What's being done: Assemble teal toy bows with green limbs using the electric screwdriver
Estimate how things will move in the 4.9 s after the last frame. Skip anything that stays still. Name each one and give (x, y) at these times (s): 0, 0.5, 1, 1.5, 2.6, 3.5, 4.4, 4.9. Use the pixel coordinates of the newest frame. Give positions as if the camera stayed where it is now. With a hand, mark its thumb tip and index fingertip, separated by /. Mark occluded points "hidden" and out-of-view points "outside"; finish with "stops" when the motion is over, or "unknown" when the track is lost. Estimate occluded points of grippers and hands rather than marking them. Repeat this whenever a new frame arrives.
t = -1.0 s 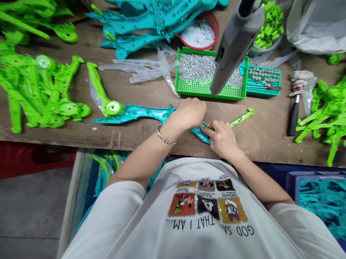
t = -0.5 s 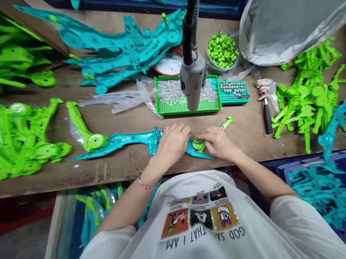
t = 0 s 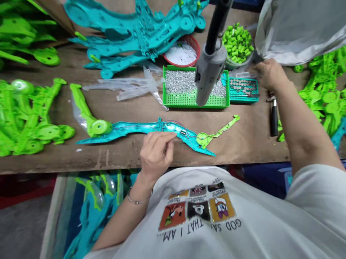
translucent plastic blade insert: (249, 98) (235, 137) (235, 144) (242, 128) (242, 128) (242, 128) (242, 128) (246, 135)
left hand: (171, 141)/(177, 136) (209, 154)/(211, 138) (218, 160)/(216, 145) (203, 141)/(205, 139) (205, 136)/(205, 137) (207, 155)/(206, 140) (209, 153)/(209, 138) (210, 153)/(209, 139)

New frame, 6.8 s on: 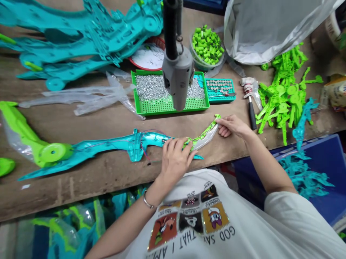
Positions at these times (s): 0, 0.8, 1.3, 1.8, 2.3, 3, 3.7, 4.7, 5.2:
green limb cover: hidden hidden hidden hidden hidden hidden hidden (260, 77) (247, 110)
right hand: (215, 120)/(218, 127) (215, 118)/(222, 127) (200, 129)/(198, 129) (198, 135)/(199, 134) (198, 132)/(198, 133) (198, 134)/(198, 133) (262, 93)/(264, 88) (257, 75)/(263, 73) (239, 137)/(239, 130)

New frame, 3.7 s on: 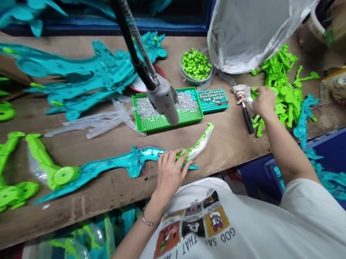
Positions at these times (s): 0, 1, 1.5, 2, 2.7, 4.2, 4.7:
green limb cover: hidden (251, 82) (238, 117) (227, 146) (201, 142) stops
left hand: (189, 161)/(187, 154) (188, 162)/(187, 154) (193, 165)/(195, 156) (208, 171)/(206, 154) (195, 155)/(188, 143) (196, 158)/(195, 143) (197, 160)/(196, 144)
right hand: (255, 98)/(256, 92) (248, 82)/(253, 79) (235, 144)/(233, 137) unknown

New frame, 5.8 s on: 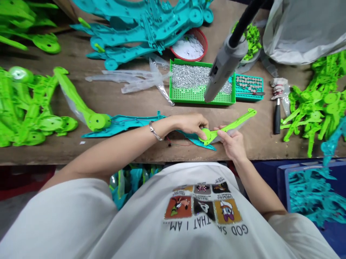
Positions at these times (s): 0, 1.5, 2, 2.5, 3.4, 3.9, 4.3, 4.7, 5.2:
translucent plastic blade insert: (234, 129) (214, 132) (211, 130) stops
green limb cover: (227, 128) (211, 129) (208, 125) (203, 127) stops
teal toy bow body: (151, 121) (128, 119) (89, 110) stops
gray electric screwdriver: (224, 66) (224, 66) (224, 66) (248, 66) (277, 84) (280, 85) (255, 76) (170, 72) (136, 73)
green tray of screws: (202, 83) (202, 83) (202, 83) (202, 83) (202, 83) (202, 83) (202, 83) (207, 88) (191, 94)
left hand: (205, 139)/(204, 134) (193, 134)/(194, 132) (193, 127)/(192, 123) (199, 128)/(200, 112) (222, 97)/(226, 85) (202, 106)/(203, 92) (227, 111)/(225, 84) (186, 104)/(182, 102) (164, 109)/(161, 104)
right hand: (218, 131)/(221, 127) (235, 108)/(232, 109) (232, 103)/(236, 100) (222, 94)/(227, 69) (246, 101)/(255, 83) (249, 103)/(257, 85) (228, 99)/(231, 79) (209, 63)/(204, 64) (191, 70)/(191, 73)

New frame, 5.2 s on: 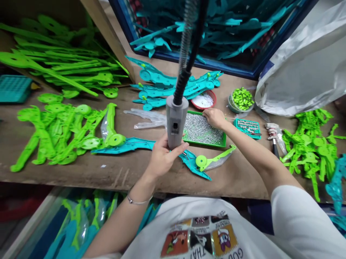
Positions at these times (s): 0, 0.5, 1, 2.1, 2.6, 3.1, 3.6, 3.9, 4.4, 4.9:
gray electric screwdriver: (176, 121) (170, 118) (180, 122) (174, 123) (176, 127) (172, 124) (167, 119) (172, 123) (175, 124) (174, 129)
green tray of screws: (202, 130) (228, 144) (215, 135) (202, 128) (202, 130) (202, 129) (203, 124) (203, 124) (205, 125) (207, 125)
left hand: (188, 144)/(183, 140) (181, 144)/(180, 138) (183, 148)/(181, 143) (177, 148)/(175, 145) (177, 148)/(175, 147) (177, 147)/(175, 145) (176, 145)/(173, 143) (178, 148)/(175, 145) (179, 149)/(176, 147) (181, 150)/(178, 148)
right hand: (204, 114)/(203, 115) (237, 129)/(237, 133) (230, 139)/(231, 141) (211, 141)/(207, 143) (197, 114)/(201, 112) (205, 104)/(209, 100) (205, 141)/(201, 143) (201, 140)/(198, 143) (203, 139)/(201, 140) (187, 142)/(194, 131)

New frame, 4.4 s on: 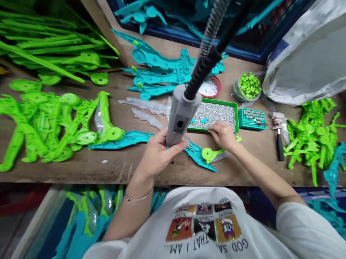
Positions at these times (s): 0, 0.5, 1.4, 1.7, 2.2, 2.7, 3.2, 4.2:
gray electric screwdriver: (182, 115) (180, 121) (177, 121) (180, 121) (179, 121) (181, 119) (182, 121) (182, 122)
right hand: (209, 131)/(206, 132) (192, 134)/(199, 121) (186, 137)/(193, 123) (209, 131)/(215, 119) (184, 134)/(192, 127) (208, 129)/(216, 125) (207, 130)/(208, 121) (218, 129)/(221, 125)

